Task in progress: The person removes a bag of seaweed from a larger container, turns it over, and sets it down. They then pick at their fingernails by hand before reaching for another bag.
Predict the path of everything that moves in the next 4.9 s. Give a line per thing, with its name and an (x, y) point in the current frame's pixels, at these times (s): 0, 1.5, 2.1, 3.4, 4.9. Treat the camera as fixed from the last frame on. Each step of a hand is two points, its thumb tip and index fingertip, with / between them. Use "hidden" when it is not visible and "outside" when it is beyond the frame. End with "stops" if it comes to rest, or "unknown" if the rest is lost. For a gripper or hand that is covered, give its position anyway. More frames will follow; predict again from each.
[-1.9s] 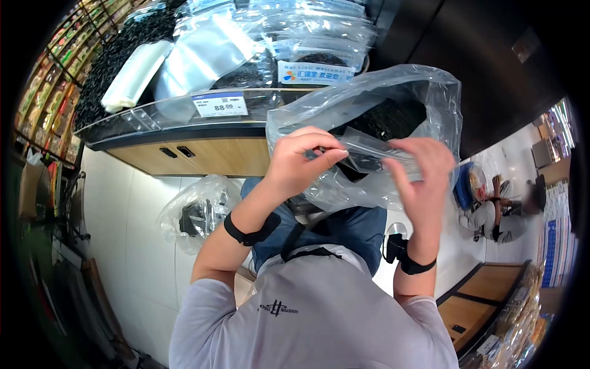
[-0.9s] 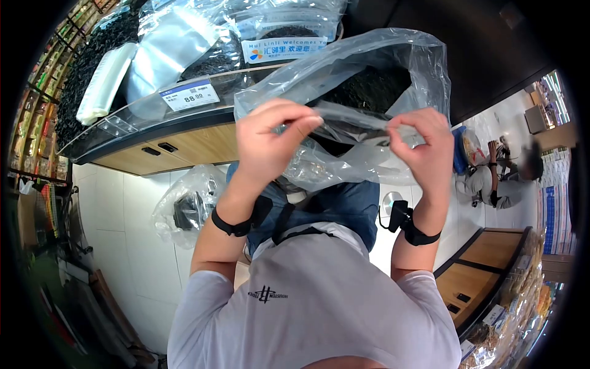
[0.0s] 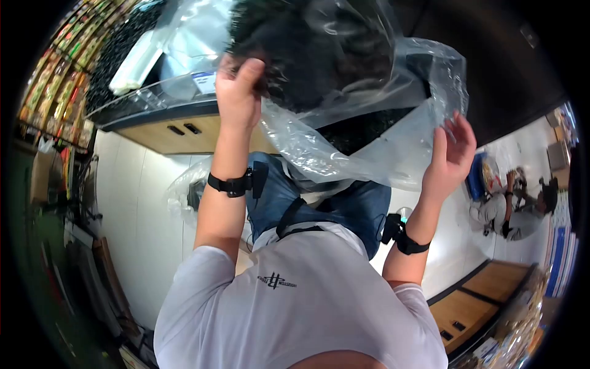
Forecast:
clear zip bag of dried seaweed: (309, 51) (188, 212) (193, 194) (198, 192) (216, 207)
left hand: (266, 62)/(258, 44) (175, 220)/(178, 220) (176, 211)/(172, 202) (196, 207)/(179, 196) (189, 213)/(197, 207)
right hand: (439, 121)/(462, 111) (299, 188)/(297, 187) (220, 198)/(216, 156) (222, 186)/(220, 155) (240, 188)/(238, 180)

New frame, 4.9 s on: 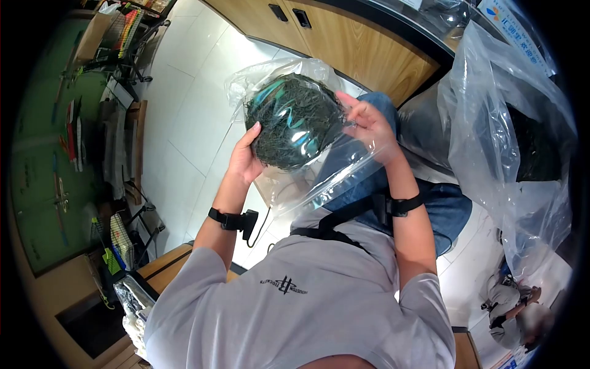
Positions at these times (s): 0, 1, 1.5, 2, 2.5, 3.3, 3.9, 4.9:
clear zip bag of dried seaweed: (300, 132) (299, 142) (307, 138) (282, 109) (294, 83) (267, 76) (275, 90) (266, 98)
left hand: (257, 121)/(270, 118) (276, 139)/(289, 136) (278, 148)/(292, 149) (260, 125)/(273, 127) (279, 96)/(288, 102) (250, 93)/(262, 91) (257, 104)/(265, 106) (249, 116)/(255, 117)
right hand: (346, 126)/(350, 116) (344, 111)/(329, 116) (352, 111)/(338, 116) (355, 116)/(346, 120) (347, 113)/(341, 118) (345, 111)/(338, 118) (342, 111)/(336, 118) (340, 113)/(334, 119)

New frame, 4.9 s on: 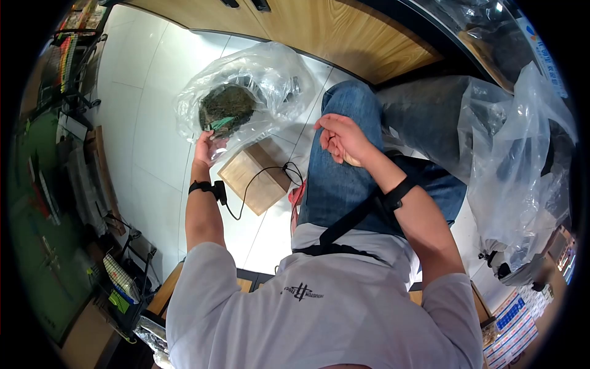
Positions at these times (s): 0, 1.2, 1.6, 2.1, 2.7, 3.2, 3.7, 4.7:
clear zip bag of dried seaweed: (228, 111) (229, 91) stops
left hand: (211, 128)/(219, 126) (227, 95)/(240, 100) (241, 112)/(244, 111) (247, 106)/(253, 102) (453, 275)/(487, 245) (424, 310)/(480, 308) (420, 314)/(516, 278) (433, 303)/(491, 232)
right hand: (324, 119)/(317, 127) (324, 120)/(318, 127) (324, 120)/(319, 128) (343, 133)/(334, 136) (449, 213)/(437, 205) (442, 220)/(434, 212) (450, 288)/(456, 288) (457, 296)/(459, 301)

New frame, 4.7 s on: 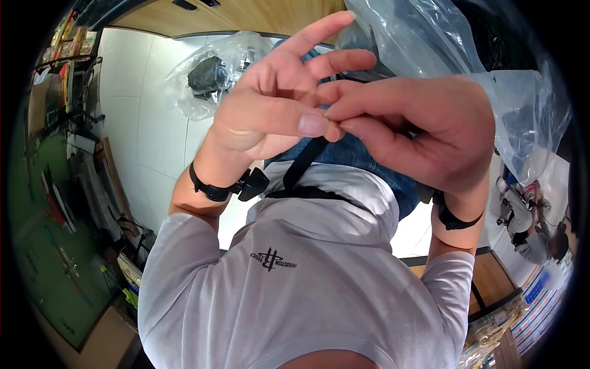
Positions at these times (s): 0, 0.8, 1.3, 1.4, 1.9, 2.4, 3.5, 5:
left hand: (310, 122)/(347, 17) (314, 126)/(351, 39) (303, 125)/(352, 42) (298, 126)/(351, 41) (301, 122)/(357, 37) (307, 135)/(365, 36) (317, 146)/(362, 33) (335, 124)/(359, 25)
right hand: (361, 114)/(347, 102) (361, 122)/(357, 117) (358, 113)/(346, 109) (360, 113)/(349, 106) (376, 114)/(368, 100) (370, 109)/(378, 91) (362, 122)/(386, 123) (386, 116)/(406, 119)

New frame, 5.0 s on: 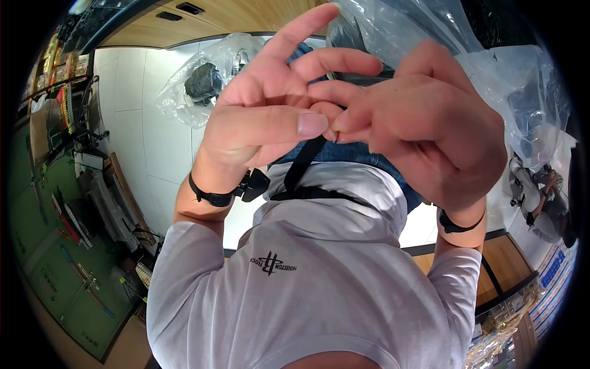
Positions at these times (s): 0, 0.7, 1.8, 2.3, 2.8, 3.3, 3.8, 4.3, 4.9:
left hand: (308, 132)/(328, 16) (316, 131)/(324, 10) (323, 135)/(317, 2) (325, 133)/(316, 1) (324, 140)/outside (325, 143)/outside (325, 149)/outside (328, 146)/outside (328, 145)/outside
right hand: (364, 116)/(384, 118) (369, 143)/(384, 141) (357, 159)/(396, 150) (351, 158)/(391, 144) (354, 165)/(405, 165) (334, 160)/(402, 164) (360, 158)/(402, 160) (340, 151)/(387, 149) (344, 158)/(390, 158)

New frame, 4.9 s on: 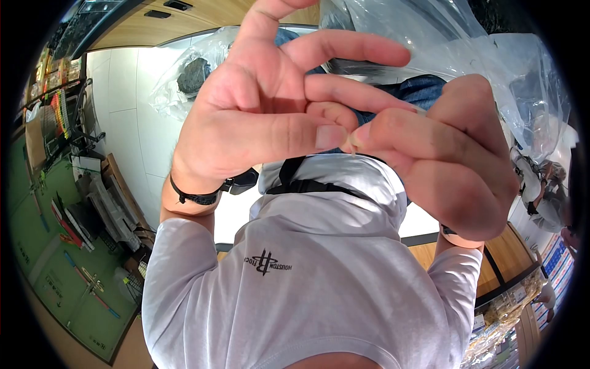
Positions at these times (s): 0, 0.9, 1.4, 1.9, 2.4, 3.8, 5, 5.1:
left hand: (318, 139)/outside (331, 154)/(370, 8) (325, 153)/outside (324, 150)/(361, 2) (327, 149)/(366, 1) (328, 150)/outside (325, 144)/outside (321, 142)/outside
right hand: (337, 151)/(387, 152) (371, 157)/(391, 165) (377, 148)/(420, 169) (377, 160)/(402, 175) (368, 151)/(382, 154) (368, 130)/(385, 143) (366, 136)/(400, 147) (369, 141)/(403, 148)

